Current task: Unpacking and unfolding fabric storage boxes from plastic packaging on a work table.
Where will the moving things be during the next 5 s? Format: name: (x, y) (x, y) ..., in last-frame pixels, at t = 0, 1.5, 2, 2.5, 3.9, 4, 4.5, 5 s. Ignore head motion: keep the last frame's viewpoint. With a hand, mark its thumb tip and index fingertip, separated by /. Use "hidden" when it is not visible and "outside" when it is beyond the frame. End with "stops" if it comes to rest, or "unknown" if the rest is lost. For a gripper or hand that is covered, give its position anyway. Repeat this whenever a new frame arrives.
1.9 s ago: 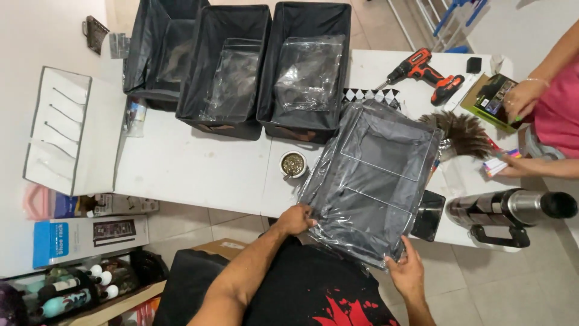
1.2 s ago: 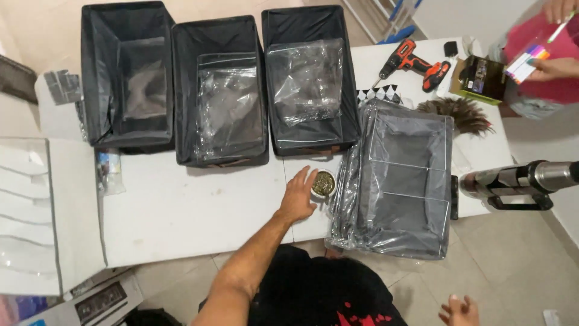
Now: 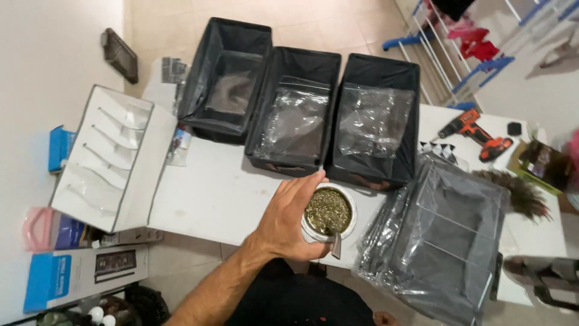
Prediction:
mate cup with metal straw: (328, 212) outside outside (105, 155) (171, 211) (184, 219) (223, 190) (385, 227)
left hand: (332, 243)/(322, 172) outside outside (96, 184)/(114, 127) (4, 118)/outside (4, 118)/outside (187, 194)/(191, 134) (283, 237)/(302, 186)

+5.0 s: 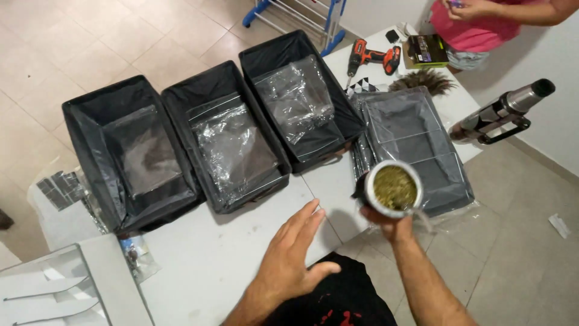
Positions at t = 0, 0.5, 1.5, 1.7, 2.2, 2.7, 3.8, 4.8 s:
mate cup with metal straw: (391, 189) (493, 72) (491, 62) (494, 59) (478, 69) (500, 49) hidden hidden
left hand: (339, 270)/(320, 215) (337, 255)/(323, 231) (350, 242)/(337, 222) (349, 242)/(336, 222) (355, 245)/(342, 230) (350, 247)/(338, 232) (342, 250)/(330, 233) (340, 252)/(328, 232)
right hand: (374, 209)/(380, 177) (463, 85)/(492, 78) (464, 74)/(491, 67) (468, 72)/(492, 64) (480, 64)/(477, 64) (486, 55)/(497, 50) (530, 44)/(496, 39) (489, 81)/(505, 76)

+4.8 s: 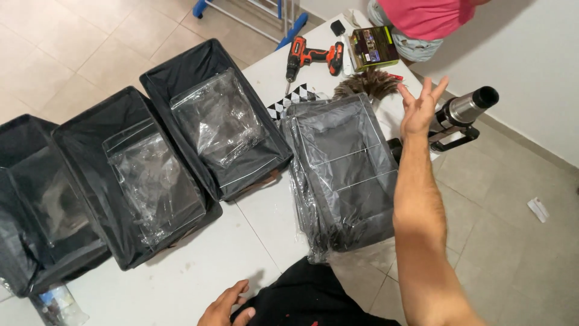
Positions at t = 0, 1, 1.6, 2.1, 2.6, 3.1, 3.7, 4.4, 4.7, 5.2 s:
dark gray fabric storage box: (215, 120) (215, 120) (215, 120) (218, 114) (228, 138) (190, 264) outside (162, 324) stops
clear plastic bag: (217, 118) (217, 118) (217, 118) (217, 118) (233, 122) (203, 235) outside outside outside outside
left hand: (253, 307)/(246, 279) (251, 309)/(243, 281) (265, 294)/(263, 266) (228, 178)/(239, 187) (222, 185)/(214, 184) outside outside (170, 319)/(157, 312) outside (68, 265)/(70, 255)
right hand: (425, 90)/(448, 79) (456, 72)/(463, 64) (354, 283)/(341, 272) unknown

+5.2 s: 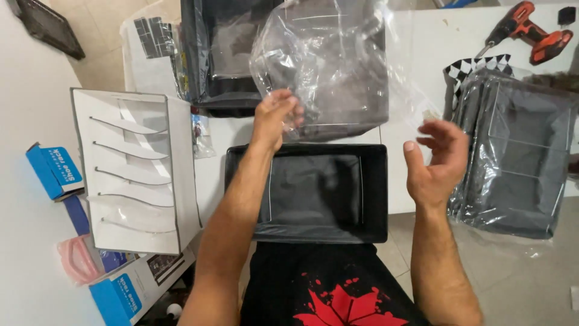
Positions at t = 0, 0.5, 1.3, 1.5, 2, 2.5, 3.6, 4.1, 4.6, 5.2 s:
dark gray fabric storage box: (308, 193) (306, 194) (305, 193) (307, 194) (309, 198) (309, 196) (315, 206) (316, 211) (316, 203) (313, 199)
clear plastic bag: (326, 68) (329, 81) stops
left hand: (294, 100)/(289, 94) (284, 201)/(268, 188) (294, 199)/(294, 201) (298, 203)/(297, 206) (296, 196)/(328, 190) (296, 197)/(319, 188) (310, 214)/(339, 212) (306, 216)/(330, 218) (266, 186)/(259, 176) (261, 159)/(258, 155)
right hand: (407, 140)/(435, 122) (342, 194)/(362, 182) (328, 213)/(316, 207) (316, 209)/(313, 202) (308, 227)/(321, 216) (314, 189)/(324, 185) (322, 145)/(329, 143) (312, 172)/(329, 178) (356, 167)/(364, 154) (382, 166)/(385, 160)

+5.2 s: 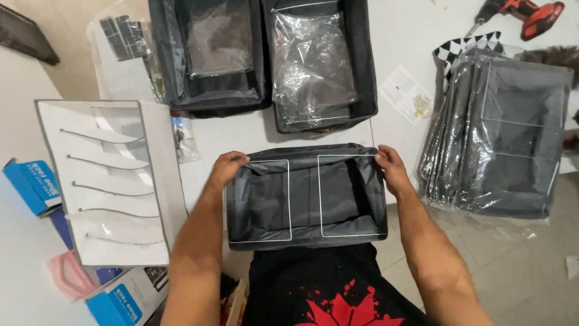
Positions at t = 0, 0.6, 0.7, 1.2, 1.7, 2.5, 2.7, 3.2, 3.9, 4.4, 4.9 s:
dark gray fabric storage box: (306, 197) (306, 204) (305, 205) (303, 197) (304, 186) (302, 178) (301, 178) (298, 172) (302, 183) stops
clear plastic bag: (312, 68) (312, 68) (312, 68) (312, 68) (312, 68) (312, 68) (312, 68) (312, 68) (317, 74) (311, 112) (267, 111)
left hand: (250, 159)/(246, 155) (253, 177)/(248, 177) (251, 173)/(247, 172) (233, 201)/(226, 204) (244, 220)/(251, 222) (267, 206)/(268, 210) (247, 214)/(218, 205) (258, 198)/(236, 172) (299, 46)/(296, 46) (209, 83)/(217, 79) (193, 119)/(197, 120)
right hand: (374, 156)/(377, 149) (365, 156)/(364, 161) (366, 158)/(366, 163) (367, 207)/(376, 205) (374, 202)/(366, 205) (353, 204)/(356, 208) (361, 210)/(389, 185) (342, 213)/(354, 176) (354, 188)/(358, 171) (350, 125)/(400, 78) (317, 144)/(336, 100)

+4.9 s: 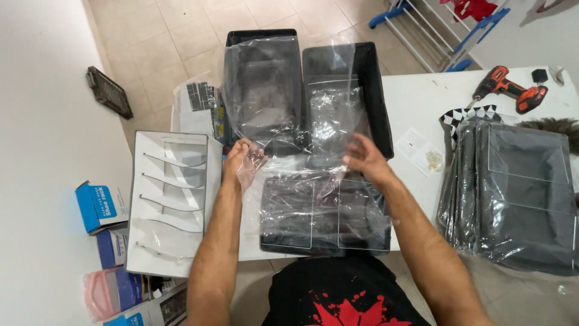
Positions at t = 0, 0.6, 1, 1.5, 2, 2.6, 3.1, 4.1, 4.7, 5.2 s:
dark gray fabric storage box: (326, 214) (326, 214) (326, 214) (326, 214) (326, 215) (324, 232) (346, 281) (497, 178) (449, 232) (453, 229)
clear plastic bag: (303, 140) (311, 130) (309, 124) (311, 120) (307, 126) (307, 126) (307, 126) (307, 126) (315, 122) (330, 123)
left hand: (247, 142)/(249, 143) (270, 161)/(260, 151) (319, 197)/(307, 166) (293, 188)/(278, 167) (319, 256)/(320, 264) (340, 261)/(335, 266) outside/(353, 322) (294, 210)/(293, 207) (333, 170)/(330, 169) (362, 180)/(365, 175)
right hand: (343, 161)/(358, 133) (363, 197)/(357, 191) (363, 192)/(364, 188) (364, 207)/(369, 195) (361, 190)/(363, 175) (378, 227)/(374, 204) (403, 271)/(387, 256) (542, 156)/(534, 137) (497, 209)/(496, 217) (480, 191)/(479, 198)

